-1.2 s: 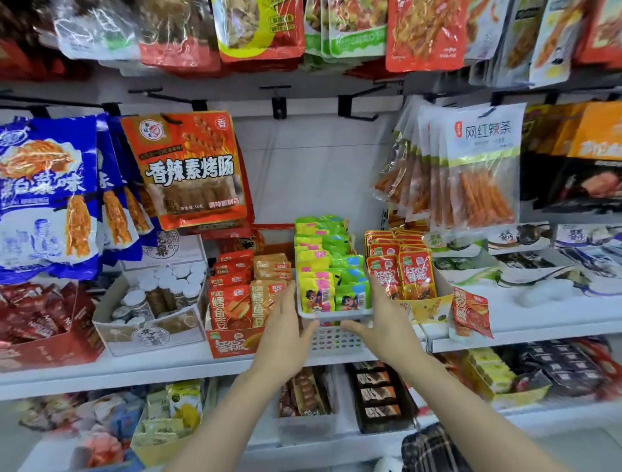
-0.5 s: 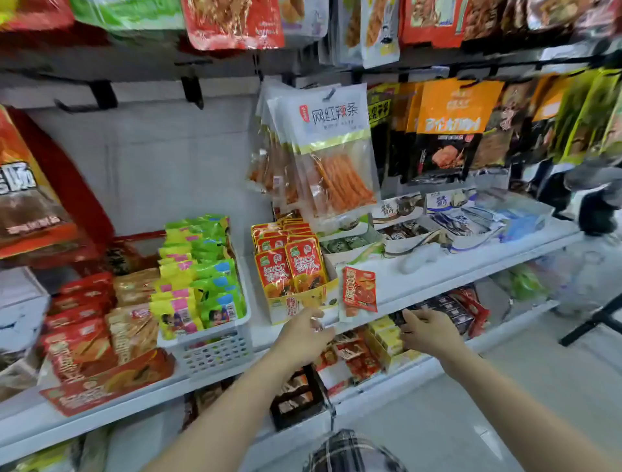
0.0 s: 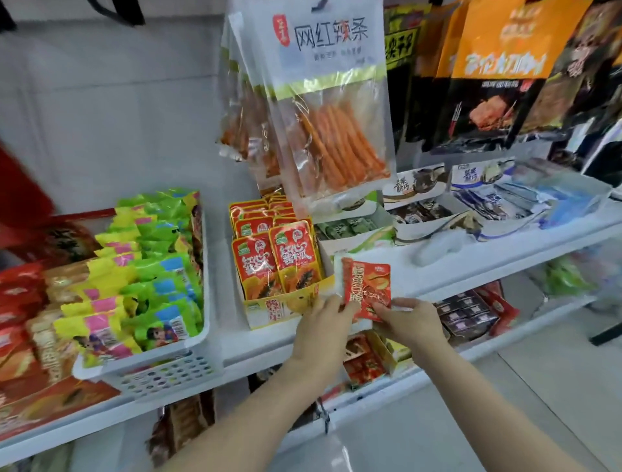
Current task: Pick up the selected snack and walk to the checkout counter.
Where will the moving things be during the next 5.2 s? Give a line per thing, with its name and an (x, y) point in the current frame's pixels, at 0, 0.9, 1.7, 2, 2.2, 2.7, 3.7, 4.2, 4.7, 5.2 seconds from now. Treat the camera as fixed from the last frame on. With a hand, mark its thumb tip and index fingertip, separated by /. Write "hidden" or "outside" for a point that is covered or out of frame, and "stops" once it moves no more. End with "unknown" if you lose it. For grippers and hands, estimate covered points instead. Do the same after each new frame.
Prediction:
red snack packet: (367, 288) (466, 422) hidden hidden hidden hidden hidden hidden hidden hidden
mini sausage strip in white wrapper: (339, 280) (405, 376) outside hidden hidden hidden hidden hidden hidden hidden
left hand: (336, 330)/(354, 295) (390, 356)/(409, 364) outside unknown
right hand: (370, 306)/(383, 307) (446, 404)/(430, 370) unknown

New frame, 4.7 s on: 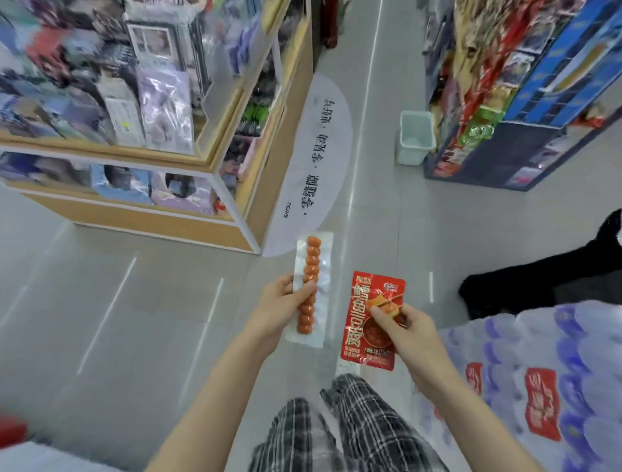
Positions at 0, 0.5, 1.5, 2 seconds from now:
red snack packet: (373, 320) (414, 105) (422, 51) (416, 123)
mini sausage strip in white wrapper: (309, 286) (360, 92) (403, 29) (409, 111)
left hand: (314, 286)/(313, 288) (364, 91)/(365, 93) (405, 26)/(402, 30) (407, 110)/(407, 110)
right hand: (369, 308)/(367, 310) (414, 96)/(412, 103) (423, 48)/(422, 52) (420, 119)/(420, 124)

